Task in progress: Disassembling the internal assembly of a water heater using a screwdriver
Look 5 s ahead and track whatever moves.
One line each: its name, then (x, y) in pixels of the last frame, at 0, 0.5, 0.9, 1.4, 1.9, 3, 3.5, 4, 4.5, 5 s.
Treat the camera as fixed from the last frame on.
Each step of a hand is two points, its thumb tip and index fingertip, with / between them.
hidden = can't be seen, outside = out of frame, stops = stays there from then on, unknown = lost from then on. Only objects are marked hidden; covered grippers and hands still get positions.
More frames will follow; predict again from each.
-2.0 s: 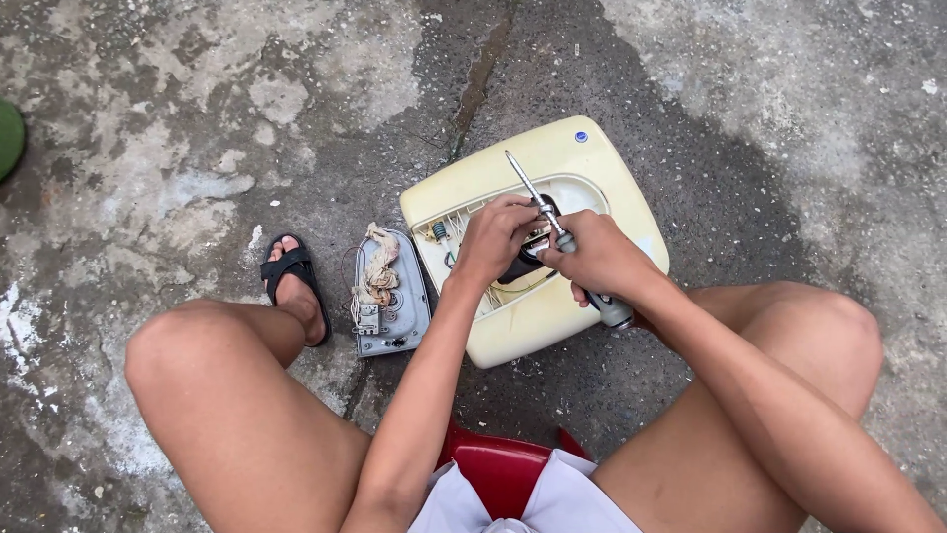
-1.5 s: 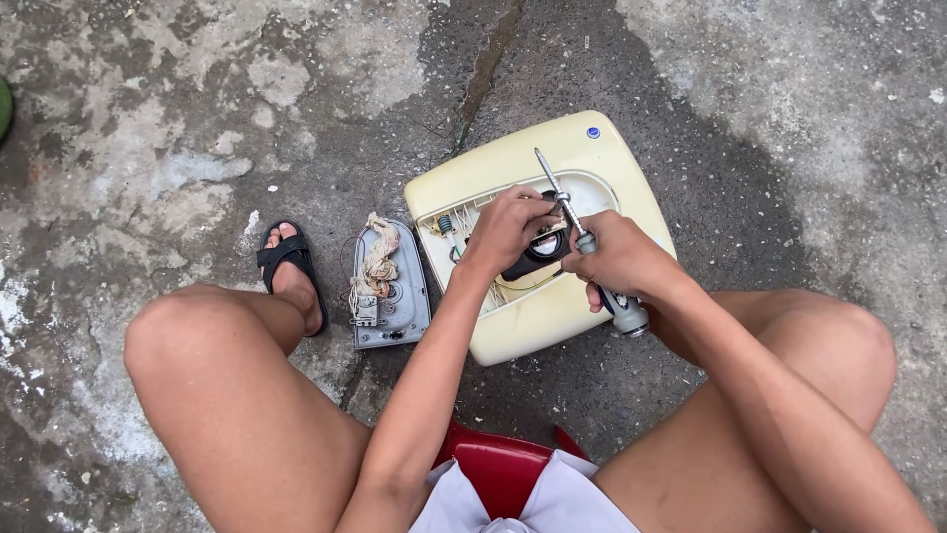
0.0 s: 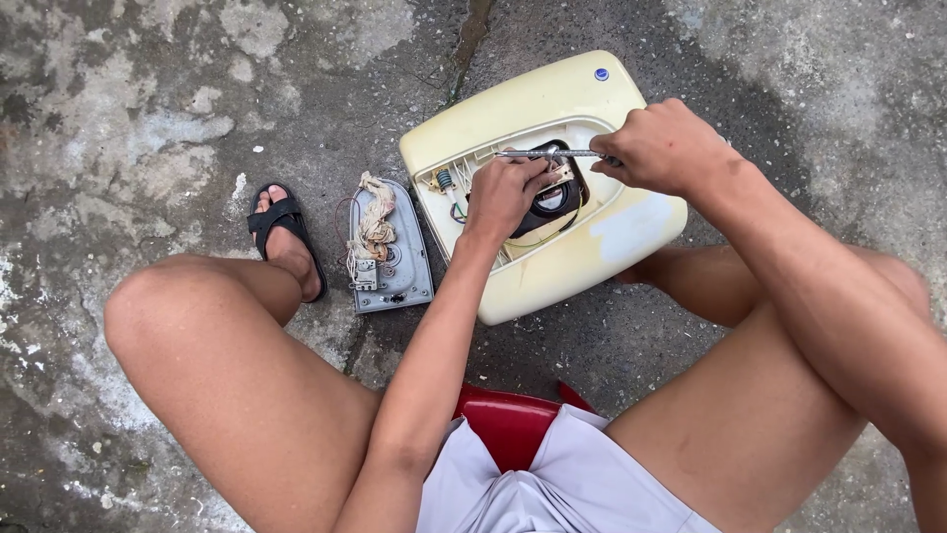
metal screwdriver shaft: (547, 152) (554, 139) (570, 147) (545, 147) (555, 154) (563, 152) (556, 150) (542, 159) (554, 129) (566, 141)
grey and black screwdriver handle: (611, 155) (613, 173) (647, 271) (616, 269) (614, 171) (670, 260) (658, 254) (696, 90) (611, 168) (663, 249)
left hand: (553, 175)/(550, 175) (561, 166)/(554, 176) (559, 173)/(563, 173) (551, 173)/(549, 175) (559, 182)/(557, 162) (567, 168)/(557, 183) (560, 170)/(563, 178) (550, 179)/(546, 166) (555, 165)/(557, 158) (559, 166)/(571, 157)
right hand: (599, 159)/(606, 153) (591, 182)/(617, 190) (587, 214)/(594, 227) (557, 213)/(567, 223) (607, 175)/(631, 178) (604, 212)/(603, 217) (592, 209)/(595, 214) (609, 134)/(588, 146) (583, 187)/(584, 183) (589, 213)/(591, 216)

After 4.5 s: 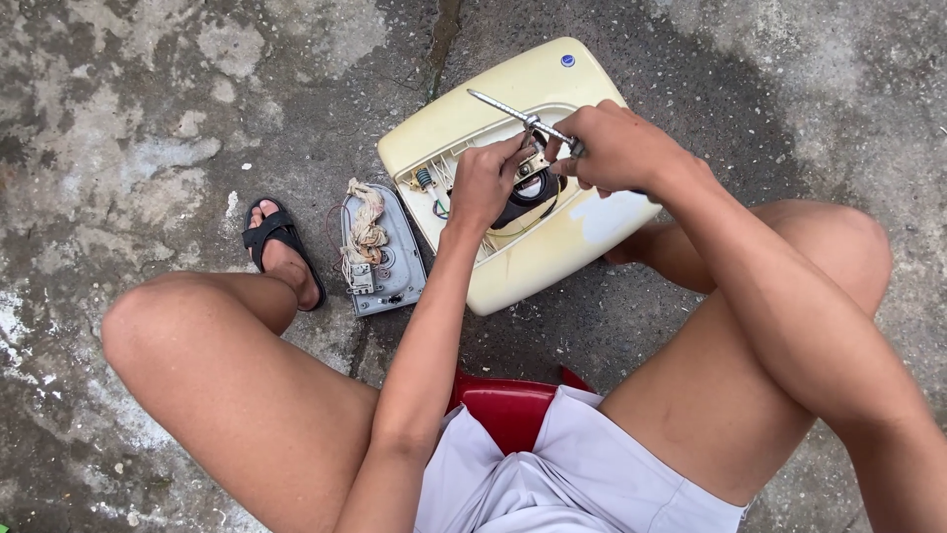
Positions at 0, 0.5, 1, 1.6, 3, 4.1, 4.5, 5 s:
grey and black screwdriver handle: (580, 150) (634, 223) (625, 230) (604, 243) (597, 256) hidden hidden (628, 222)
left hand: (528, 152)/(530, 145) (533, 153)/(543, 142) (531, 158)/(542, 146) (529, 158)/(539, 150) (530, 159)/(534, 165) (530, 151)/(537, 142) (533, 157)/(544, 155) (536, 156)/(543, 158)
right hand: (554, 171)/(556, 166) (560, 195)/(563, 198) (553, 204)/(555, 203) (541, 205)/(545, 204) (539, 211)/(546, 203) (563, 171)/(571, 148) (564, 189)/(568, 173) (565, 185)/(566, 169)

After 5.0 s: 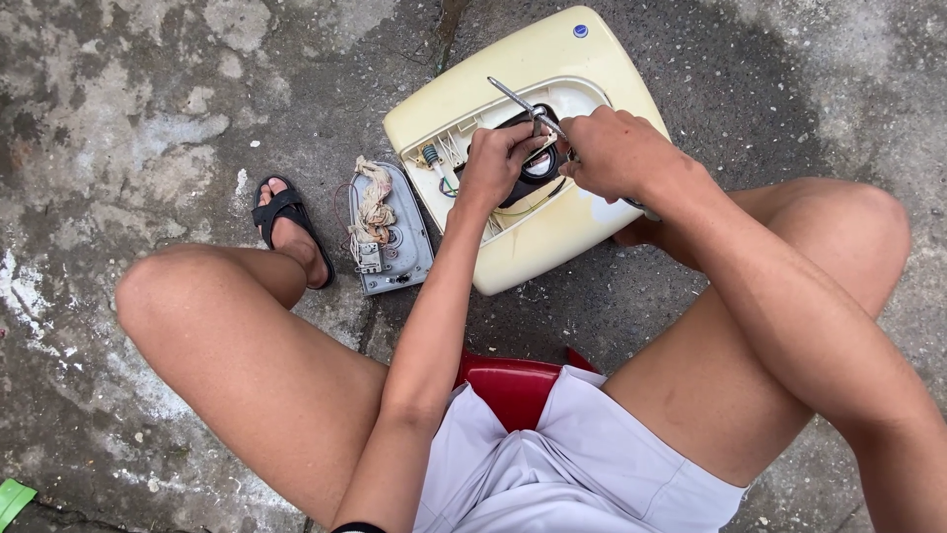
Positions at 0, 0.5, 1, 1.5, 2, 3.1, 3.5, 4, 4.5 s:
metal screwdriver shaft: (525, 105) (524, 110) (521, 130) (511, 98) (538, 111) (516, 98) (520, 82) (511, 79) (509, 73)
grey and black screwdriver handle: (636, 201) (632, 204) (674, 35) (659, 134) (644, 231) (622, 210) (608, 199) (597, 192) (590, 183)
left hand: (543, 133)/(550, 136) (539, 138)/(539, 149) (535, 143)/(536, 133) (534, 133)/(539, 129) (541, 141)/(527, 156) (535, 138)/(538, 154) (539, 132)/(535, 141) (525, 141)/(542, 148) (528, 139)/(543, 151)
right hand: (572, 163)/(574, 147) (569, 165)/(570, 149) (589, 93)/(571, 101) (591, 132)/(570, 121) (608, 176)/(585, 179) (548, 166)/(553, 157) (534, 114)/(549, 143) (532, 130)/(536, 107) (539, 129)/(530, 111)

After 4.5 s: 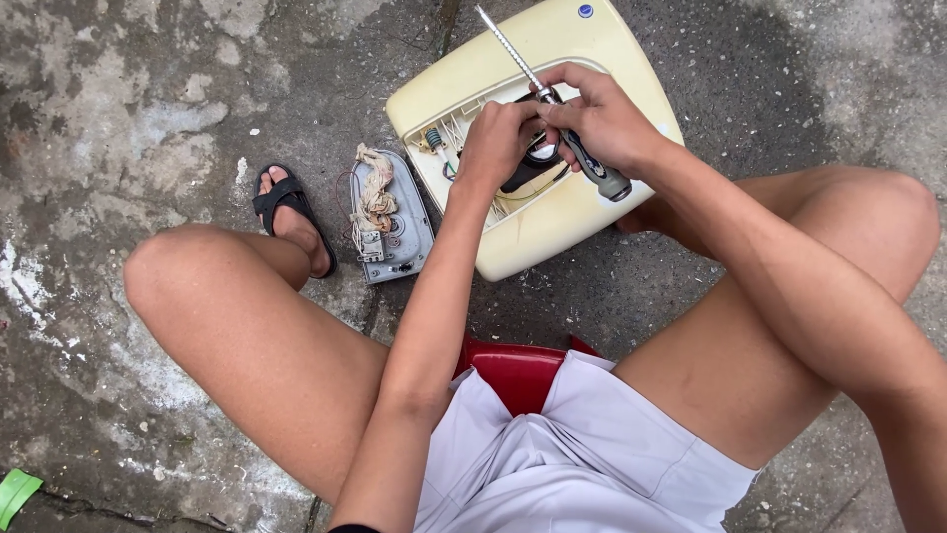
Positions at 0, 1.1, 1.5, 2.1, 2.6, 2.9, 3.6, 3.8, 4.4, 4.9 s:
metal screwdriver shaft: (513, 53) (511, 60) (526, 75) (512, 69) (512, 49) (513, 45) (492, 103) (492, 139) (535, 49) (527, 54)
grey and black screwdriver handle: (595, 167) (617, 184) (626, 193) (548, 183) (499, 177) stops
left hand: (532, 122)/(547, 135) (539, 74)/(547, 84) (544, 71)/(554, 88) (527, 67)/(530, 72) (539, 68)/(533, 74) (542, 74)/(537, 83) (414, 170)/(408, 159) (378, 162)/(373, 146) (383, 173)/(373, 158) (377, 184)/(368, 167)
right hand: (543, 110)/(535, 93) (547, 123)/(553, 103) (569, 151)/(573, 162) (489, 179)/(493, 191) (558, 107)/(592, 77) (545, 99)/(537, 83) (520, 114)/(544, 117) (523, 135)/(549, 128) (553, 88)/(568, 99) (540, 89)/(555, 99)

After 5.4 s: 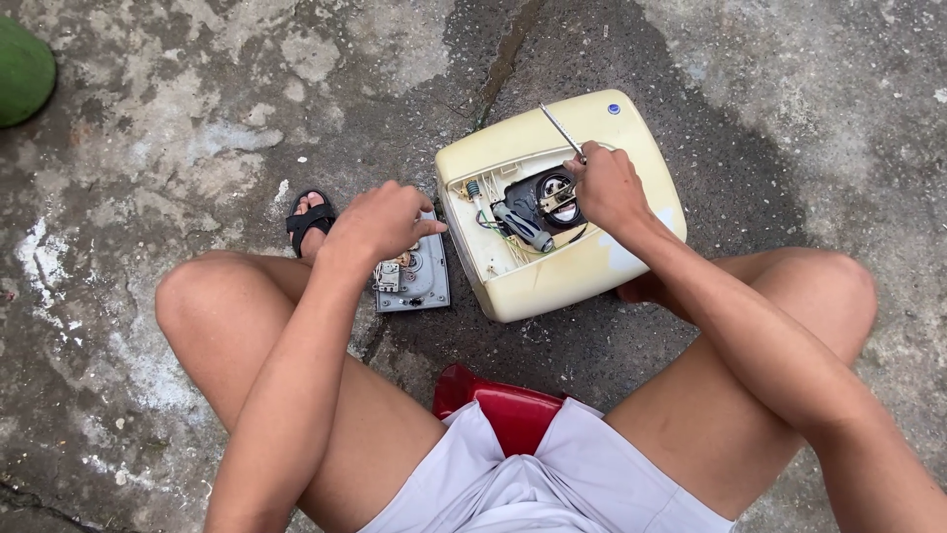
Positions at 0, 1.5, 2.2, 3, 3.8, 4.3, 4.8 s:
metal screwdriver shaft: (562, 133) (538, 175) (543, 163) (576, 131) (555, 135) (533, 160) (548, 170)
left hand: (443, 232)/(433, 218) (488, 296)/(472, 288) (493, 294)/(479, 284) stops
right hand: (568, 162)/(579, 173) (583, 178)/(582, 188) (554, 180)/(567, 173) (576, 153)/(589, 164) (552, 161)/(579, 174) (548, 170)/(568, 178) (573, 170)/(586, 183)

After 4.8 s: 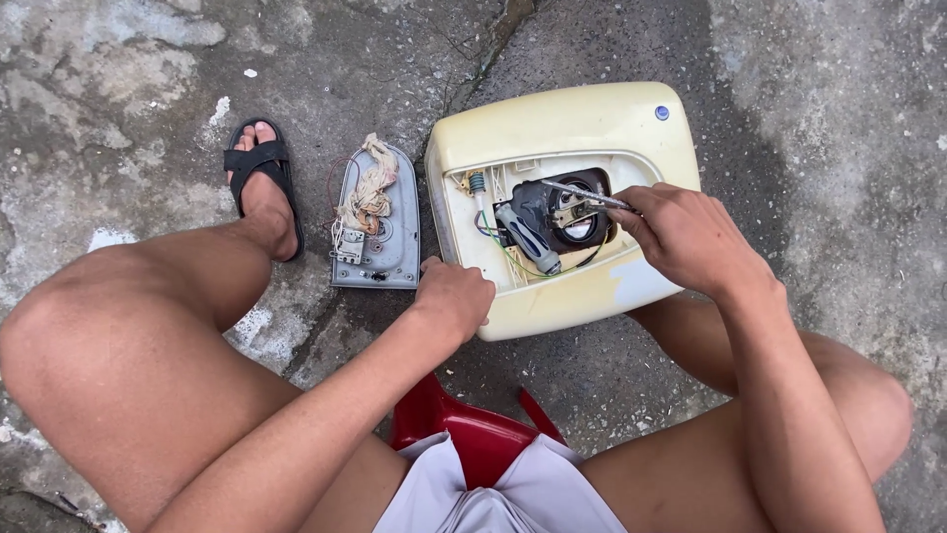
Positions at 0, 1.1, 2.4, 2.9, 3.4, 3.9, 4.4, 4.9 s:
metal screwdriver shaft: (583, 194) (600, 177) (598, 148) (593, 143) (594, 144) (576, 180) (564, 213) (568, 205)
left hand: (481, 317)/(470, 302) (486, 323)/(473, 306) (482, 318)/(482, 305) stops
right hand: (617, 206)/(625, 219) (615, 205)/(629, 208) (597, 173)/(618, 192) (594, 172)/(610, 195) (593, 171)/(607, 193) (612, 202)/(614, 195) (574, 221)/(598, 212) (608, 211)/(614, 214)

